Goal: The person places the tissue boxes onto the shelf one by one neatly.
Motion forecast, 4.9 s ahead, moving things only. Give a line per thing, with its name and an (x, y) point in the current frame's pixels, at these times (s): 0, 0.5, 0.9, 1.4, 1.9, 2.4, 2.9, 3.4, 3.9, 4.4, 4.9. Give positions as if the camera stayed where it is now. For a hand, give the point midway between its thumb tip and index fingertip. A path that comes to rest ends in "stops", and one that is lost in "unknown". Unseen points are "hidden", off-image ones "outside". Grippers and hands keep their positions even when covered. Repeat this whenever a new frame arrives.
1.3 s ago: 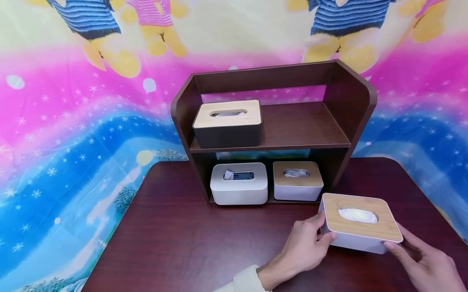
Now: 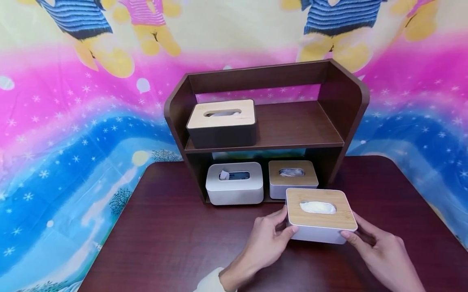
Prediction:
white tissue box with bamboo lid: (320, 215) (306, 211) (297, 209) (292, 198) (295, 182) (302, 165) (305, 150) (306, 127) (304, 115) (303, 115) hidden
left hand: (296, 215) (284, 212) (274, 211) (267, 201) (268, 185) (272, 165) (273, 149) (275, 127) (276, 112) (279, 110) unknown
right hand: (350, 220) (336, 215) (327, 213) (324, 202) (331, 185) (338, 166) (343, 149) (345, 123) (340, 107) (338, 104) unknown

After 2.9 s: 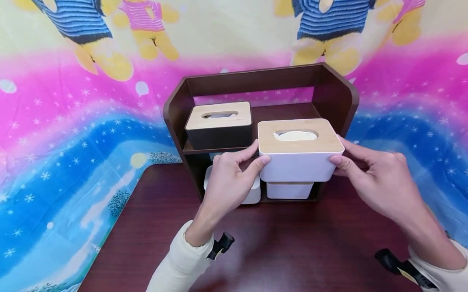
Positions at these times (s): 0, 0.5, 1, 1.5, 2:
white tissue box with bamboo lid: (298, 149) (300, 127) (298, 116) (297, 116) hidden
left hand: (269, 148) (270, 127) (271, 114) (274, 111) unknown
right hand: (335, 147) (336, 123) (331, 108) (330, 105) unknown

